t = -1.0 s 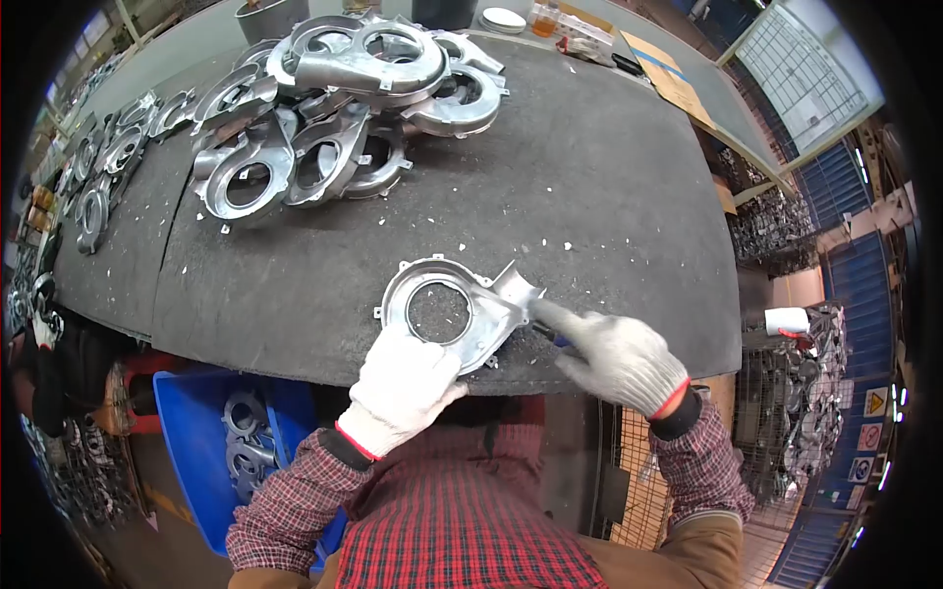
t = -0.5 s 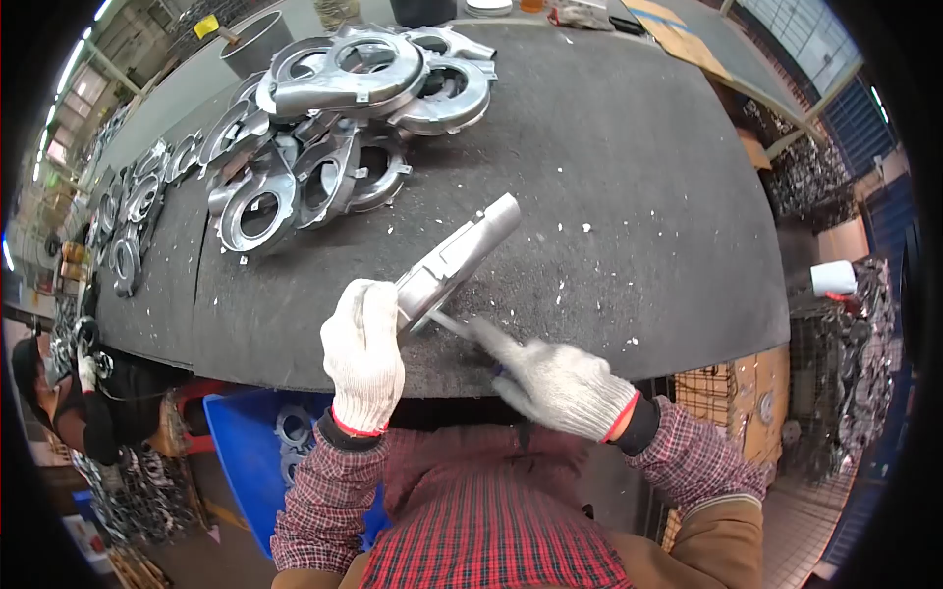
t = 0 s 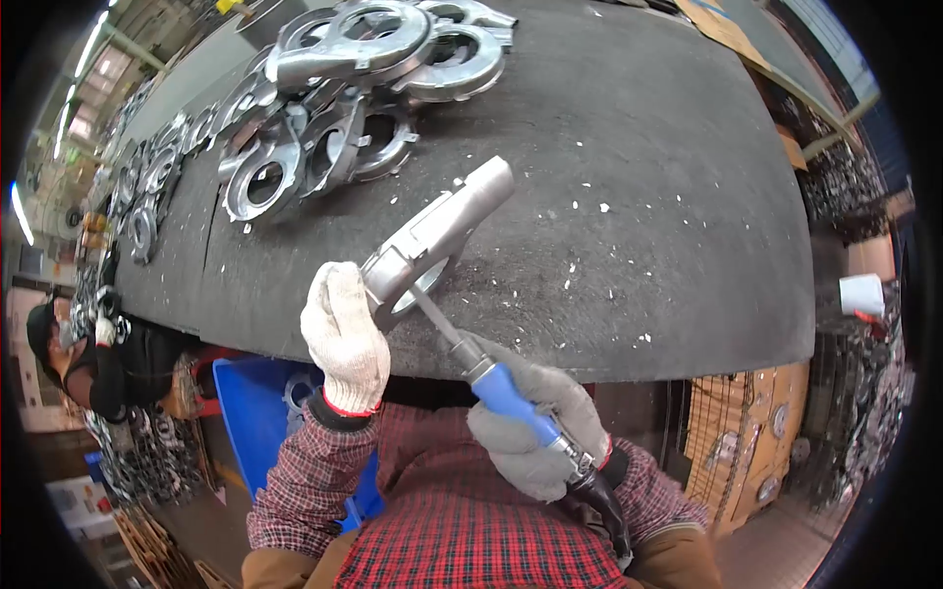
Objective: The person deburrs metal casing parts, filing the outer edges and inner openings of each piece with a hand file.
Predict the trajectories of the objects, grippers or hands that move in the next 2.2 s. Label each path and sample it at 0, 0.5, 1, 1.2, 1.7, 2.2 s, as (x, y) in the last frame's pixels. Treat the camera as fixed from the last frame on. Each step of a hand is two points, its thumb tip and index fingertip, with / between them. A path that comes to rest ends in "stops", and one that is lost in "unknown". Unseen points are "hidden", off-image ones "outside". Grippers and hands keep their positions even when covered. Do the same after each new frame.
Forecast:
silver metal casing: (429, 243) (424, 203) (465, 194) (450, 210) (395, 297) (409, 412)
blue-handled pneumatic file: (504, 395) (505, 351) (527, 272) (520, 324) (593, 394) (484, 429)
left hand: (343, 268)/(360, 274) (407, 222)/(404, 186) (440, 233)/(435, 193) (418, 247)/(417, 210) (366, 316)/(430, 262) (403, 438)/(417, 388)
right hand: (518, 372)/(445, 350) (538, 329)/(486, 284) (538, 315)/(524, 233) (526, 342)/(509, 266) (569, 428)/(559, 342) (489, 442)/(459, 382)

